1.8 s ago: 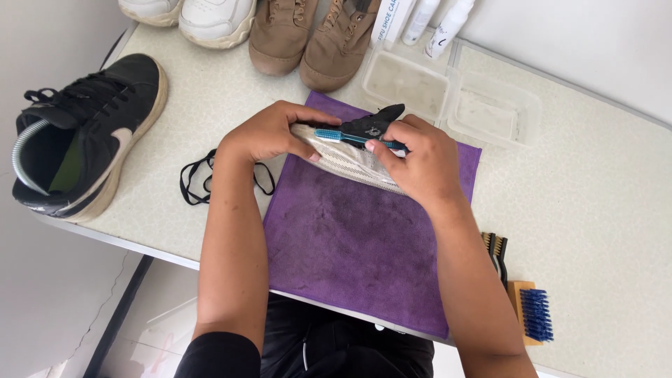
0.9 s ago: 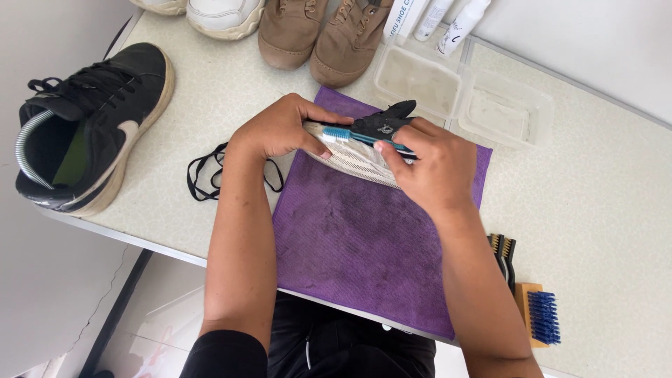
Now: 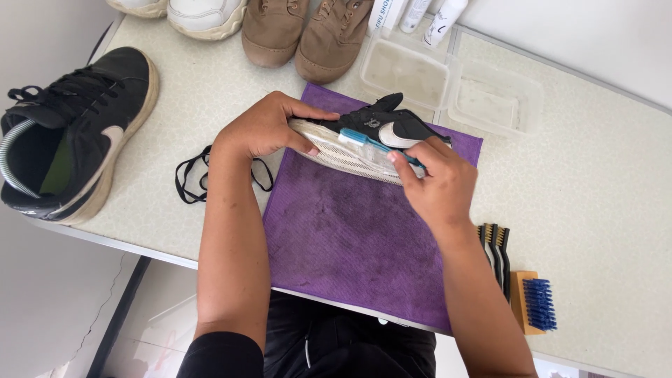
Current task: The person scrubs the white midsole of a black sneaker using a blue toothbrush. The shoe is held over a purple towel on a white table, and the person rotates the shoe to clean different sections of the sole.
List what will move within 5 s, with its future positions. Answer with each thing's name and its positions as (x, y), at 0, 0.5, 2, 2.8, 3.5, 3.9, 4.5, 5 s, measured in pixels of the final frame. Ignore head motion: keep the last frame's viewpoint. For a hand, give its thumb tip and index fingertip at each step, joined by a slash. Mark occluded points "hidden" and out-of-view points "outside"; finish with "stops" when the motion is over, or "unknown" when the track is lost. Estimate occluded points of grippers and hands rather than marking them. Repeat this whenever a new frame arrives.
blue toothbrush: (383, 148) (382, 171) (410, 182) (430, 189) (437, 183) (439, 186) (449, 181) (438, 189)
left hand: (316, 159)/(335, 119) (317, 158)/(336, 119) (356, 164)/(373, 130) stops
right hand: (394, 151)/(407, 161) (387, 177)/(397, 191) (414, 190)/(421, 205) (435, 197)/(445, 216) (444, 194)/(452, 211) (443, 195)/(456, 212) (453, 189)/(466, 204) (442, 197)/(452, 214)

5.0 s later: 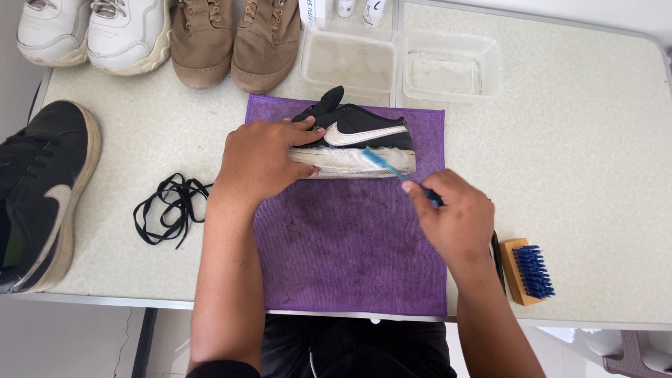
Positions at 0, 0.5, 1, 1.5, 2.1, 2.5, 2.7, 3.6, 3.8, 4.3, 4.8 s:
black unlaced sneaker with white sole: (327, 141) (328, 141) (327, 140) (331, 140) (324, 141) (354, 110) (353, 102) (276, 85) (282, 88) (270, 89) (248, 95)
blue toothbrush: (402, 176) (412, 180) (430, 177) (427, 172) (435, 183) (463, 175) (466, 165) (401, 55) (399, 66) (387, 54) (352, 75)
left hand: (313, 171)/(322, 134) (313, 172)/(324, 135) (311, 170)/(326, 134) (318, 171)/(324, 130) (368, 175)/(390, 117) (360, 141)/(401, 75) (376, 136)/(364, 62) (321, 89)/(272, 32) (293, 73)/(269, 53) (275, 14)/outside (237, 21)/(281, 6)
right hand: (408, 184)/(421, 199) (420, 187)/(435, 201) (435, 184)/(449, 200) (433, 178)/(440, 197) (435, 185)/(451, 203) (466, 177)/(469, 188) (476, 166)/(479, 168) (407, 52)/(435, 57) (406, 63)/(435, 59) (391, 53)/(415, 44) (362, 77)/(391, 51)

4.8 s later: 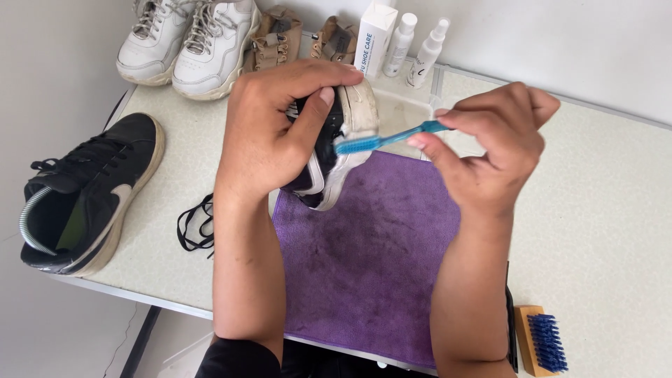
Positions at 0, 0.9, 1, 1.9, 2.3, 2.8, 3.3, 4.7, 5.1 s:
black unlaced sneaker with white sole: (318, 143) (302, 140) (301, 140) (305, 140) (307, 140) (315, 143) (325, 151) (328, 154) (334, 164)
blue toothbrush: (402, 136) (386, 140) (380, 152) (400, 145) (410, 129) (407, 148) (419, 134) (424, 151) (432, 152)
left hand: (323, 88)/(359, 80) (306, 81)/(336, 72) (305, 79)/(336, 73) (313, 84)/(340, 79) (317, 84)/(347, 78) (328, 90)/(355, 87) (339, 100)/(366, 98) (345, 112)/(374, 108) (363, 139)/(386, 132)
right hand: (411, 140)/(438, 122) (399, 144)/(423, 124) (387, 154)/(413, 134) (416, 147)/(442, 128) (426, 135)/(456, 117) (413, 150)/(443, 131) (432, 136)/(459, 122) (430, 154)/(460, 137) (442, 153)/(465, 137)

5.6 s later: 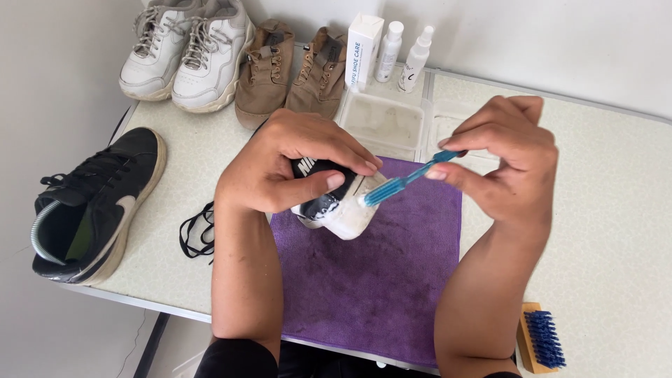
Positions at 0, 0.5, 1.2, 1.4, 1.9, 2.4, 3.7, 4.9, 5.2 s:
black unlaced sneaker with white sole: (326, 183) (330, 201) (335, 179) (330, 182) (326, 182) (328, 182) (325, 175) (332, 173) (334, 175)
blue toothbrush: (417, 174) (384, 215) (410, 175) (404, 185) (403, 176) (384, 191) (403, 181) (401, 205) (395, 202)
left hand: (353, 177)/(371, 175) (364, 218)/(379, 215) (349, 166)/(377, 185) (344, 173)/(372, 193) (344, 172)/(367, 193) (343, 176)/(371, 195) (336, 156)/(365, 172) (355, 158)/(378, 177) (363, 161)/(385, 182)
right hand: (425, 173)/(445, 152) (387, 216)/(401, 187) (416, 174)/(433, 154) (411, 183)/(426, 163) (411, 171)/(429, 156) (389, 192)/(408, 168) (409, 182)/(430, 160) (412, 202)/(437, 181) (400, 201)/(430, 179)

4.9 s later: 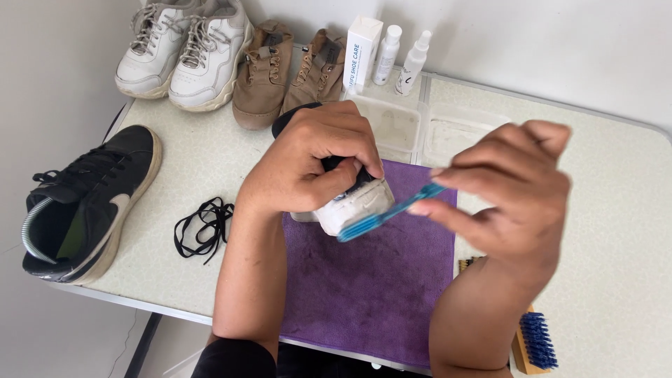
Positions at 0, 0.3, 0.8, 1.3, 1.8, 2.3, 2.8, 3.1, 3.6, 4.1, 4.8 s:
black unlaced sneaker with white sole: (333, 174) (335, 176) (334, 176) (340, 181) (334, 181) (315, 178) (320, 177) (320, 176) (332, 167) (330, 155) (318, 144)
blue toothbrush: (400, 207) (394, 204) (425, 185) (415, 191) (391, 203) (410, 181) (394, 187) (416, 181) (406, 187) (411, 178) (401, 154)
left hand: (356, 160)/(378, 179) (364, 163)/(385, 184) (355, 163)/(382, 184) (368, 176)/(387, 197) (354, 173)/(378, 192) (324, 162)/(353, 180) (332, 161)/(361, 177) (330, 160)/(361, 174) (352, 153)/(379, 168) (352, 129)/(374, 134) (325, 95)/(345, 96)
right hand: (411, 204)/(435, 184) (399, 203)/(429, 182) (436, 187)/(459, 164) (423, 190)/(444, 168) (396, 205)/(417, 180) (419, 178)/(436, 156) (403, 182)/(421, 167) (427, 179)/(446, 154) (415, 185)/(438, 163) (417, 175)/(444, 159) (403, 157)/(431, 140)

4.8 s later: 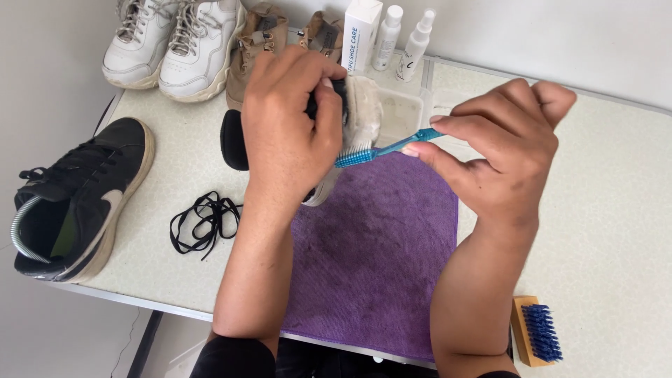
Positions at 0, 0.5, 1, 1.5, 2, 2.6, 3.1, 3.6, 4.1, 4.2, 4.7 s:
black unlaced sneaker with white sole: (312, 136) (286, 128) (287, 129) (287, 128) (308, 147) (329, 147) (336, 164) (345, 156) (313, 136) (316, 135) (331, 137)
blue toothbrush: (401, 145) (393, 121) (369, 138) (380, 128) (414, 150) (458, 129) (434, 176) (450, 166) (431, 151) (419, 160) (431, 164)
left hand: (318, 83)/(340, 83) (267, 66)/(294, 60) (275, 65)/(298, 62) (277, 66)/(299, 62) (334, 98)/(359, 103) (365, 112)/(368, 103) (384, 153)/(391, 150) (393, 139)/(395, 140) (366, 114)/(364, 114) (368, 116)/(367, 112) (386, 137)/(371, 129)
right hand: (404, 149)/(433, 129) (401, 125)/(430, 105) (373, 141)/(400, 123) (386, 134)/(414, 112) (426, 152)/(454, 121) (461, 134)/(486, 120) (452, 135)/(480, 151) (477, 115)/(503, 151) (457, 106)/(482, 137) (447, 114)/(470, 143) (456, 122)/(479, 139)

